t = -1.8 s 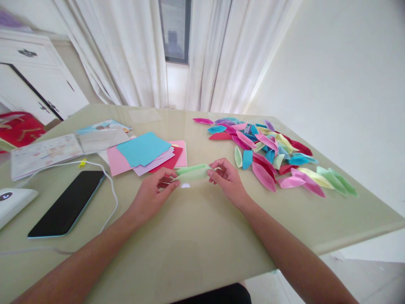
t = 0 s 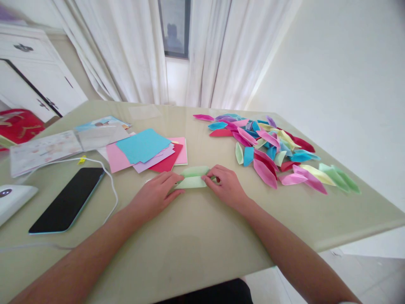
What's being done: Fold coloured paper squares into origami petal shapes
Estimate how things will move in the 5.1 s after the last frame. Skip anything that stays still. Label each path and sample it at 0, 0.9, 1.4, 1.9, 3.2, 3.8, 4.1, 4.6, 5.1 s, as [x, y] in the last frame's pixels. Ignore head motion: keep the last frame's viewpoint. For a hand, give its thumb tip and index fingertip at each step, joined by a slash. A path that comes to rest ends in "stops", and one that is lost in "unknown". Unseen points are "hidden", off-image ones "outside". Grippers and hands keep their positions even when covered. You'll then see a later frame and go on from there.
left hand: [183, 190]/[183, 181] [176, 184]/[181, 183] [177, 185]/[180, 185] [176, 184]/[179, 186] stops
right hand: [204, 177]/[207, 182] [204, 187]/[200, 181] [206, 187]/[199, 180] [204, 187]/[199, 182] [207, 174]/[205, 177] [211, 173]/[205, 175] [211, 173]/[205, 175] [205, 178]/[203, 181] [207, 177]/[203, 179]

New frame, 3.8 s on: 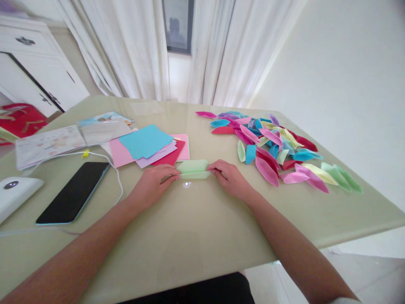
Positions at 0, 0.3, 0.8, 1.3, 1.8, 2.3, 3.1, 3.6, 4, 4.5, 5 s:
light green folded paper petal: [193, 170] [195, 171] [191, 172] [192, 171] [197, 175] [199, 192] [195, 178] [196, 182] [196, 183] [197, 183] [198, 180]
left hand: [179, 176]/[182, 176] [180, 177]/[183, 178] [179, 176]/[182, 178] [179, 177]/[181, 180] [190, 191]/[194, 181] [177, 178]/[192, 165] [184, 181]/[185, 182] [183, 181]/[183, 183] [183, 182]/[186, 181] [185, 187]/[189, 184] [184, 185]/[189, 184]
right hand: [213, 170]/[207, 172] [213, 170]/[208, 172] [208, 175]/[205, 177] [209, 174]/[205, 176] [204, 185]/[198, 181] [201, 217]/[195, 190] [204, 179]/[200, 177] [206, 176]/[202, 181] [201, 181]/[205, 183] [203, 180]/[207, 181] [208, 173]/[205, 176]

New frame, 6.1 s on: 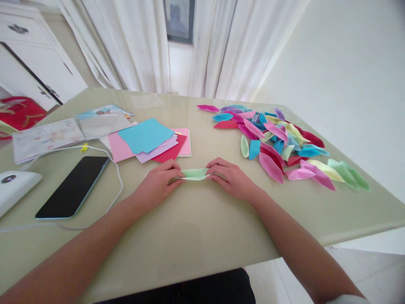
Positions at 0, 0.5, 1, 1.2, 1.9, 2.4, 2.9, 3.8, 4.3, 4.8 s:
light green folded paper petal: [195, 174] [195, 175] [196, 172] [194, 171] [201, 171] [199, 174] [199, 180] [242, 132] stops
left hand: [184, 180]/[184, 180] [185, 181]/[182, 182] [185, 177]/[185, 176] [180, 173]/[183, 175] [179, 168]/[184, 168] [181, 169]/[181, 174] [184, 179]/[189, 182] [167, 162]/[169, 157] [170, 162]/[169, 162] [180, 160]/[179, 150]
right hand: [209, 177]/[204, 178] [207, 175]/[205, 179] [210, 172]/[207, 176] [209, 175]/[206, 175] [224, 162]/[221, 165] [222, 165]/[222, 169] [214, 180]/[209, 182] [220, 157]/[218, 155] [214, 163]/[212, 161] [210, 168]/[207, 167]

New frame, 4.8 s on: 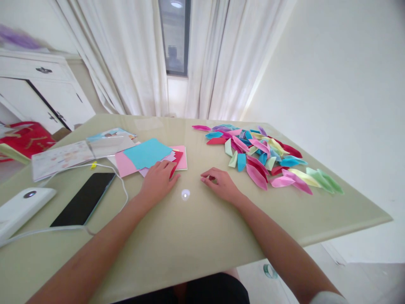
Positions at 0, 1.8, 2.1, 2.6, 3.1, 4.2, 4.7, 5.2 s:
pink paper square: [183, 155] hidden hidden hidden [168, 152] [191, 172] [196, 182] [194, 184]
stack of green and pink paper squares: [183, 162] [172, 157] [172, 157] [173, 157] [175, 160] [181, 162] stops
left hand: [178, 174]/[176, 165] [162, 154]/[164, 152] [163, 154]/[163, 151] [164, 153]/[162, 151] [166, 156]/[162, 154] [181, 179]/[180, 180] [183, 181]/[186, 179] [184, 184]/[186, 181]
right hand: [204, 179]/[201, 178] [203, 182]/[200, 181] [203, 182]/[200, 181] [203, 182]/[201, 181] [203, 182]/[200, 181] [206, 178]/[205, 175] [203, 179]/[215, 186] [202, 184]/[200, 179]

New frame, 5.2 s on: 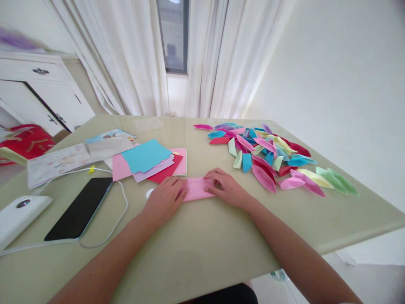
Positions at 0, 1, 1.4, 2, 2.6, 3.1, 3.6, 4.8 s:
pink paper square: [197, 188] [195, 195] [195, 196] [196, 188] [202, 218] [206, 219] [206, 220] [198, 217]
left hand: [187, 188]/[189, 184] [192, 197]/[189, 186] [191, 198]/[188, 190] [191, 188]/[190, 177] [198, 196]/[202, 195] [200, 199]/[206, 194] [199, 198]/[207, 196] [196, 188]/[202, 192]
right hand: [206, 188]/[204, 182] [204, 196]/[203, 187] [204, 196]/[203, 186] [207, 181]/[207, 173] [206, 199]/[209, 198] [208, 199]/[212, 200] [208, 199]/[212, 200] [210, 178]/[216, 196]

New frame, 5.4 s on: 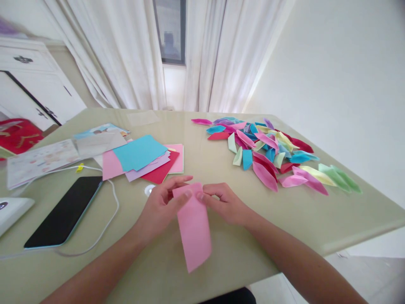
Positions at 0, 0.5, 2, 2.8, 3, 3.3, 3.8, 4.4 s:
pink paper square: [193, 225] [145, 170] [197, 173] [198, 169] [196, 169] [194, 169] [191, 173] [192, 183]
left hand: [193, 189]/[195, 182] [134, 150]/[134, 156] [182, 179]/[182, 174] [178, 174]/[180, 171] [183, 179]/[181, 169] [187, 182]/[182, 171] [176, 182]/[176, 180] [175, 177]/[172, 172]
right hand: [197, 196]/[211, 208] [204, 185]/[201, 194] [217, 164]/[217, 160] [219, 163]/[220, 160] [218, 163]/[220, 161] [215, 165]/[217, 164] [210, 177]/[208, 172] [213, 195]/[204, 193]

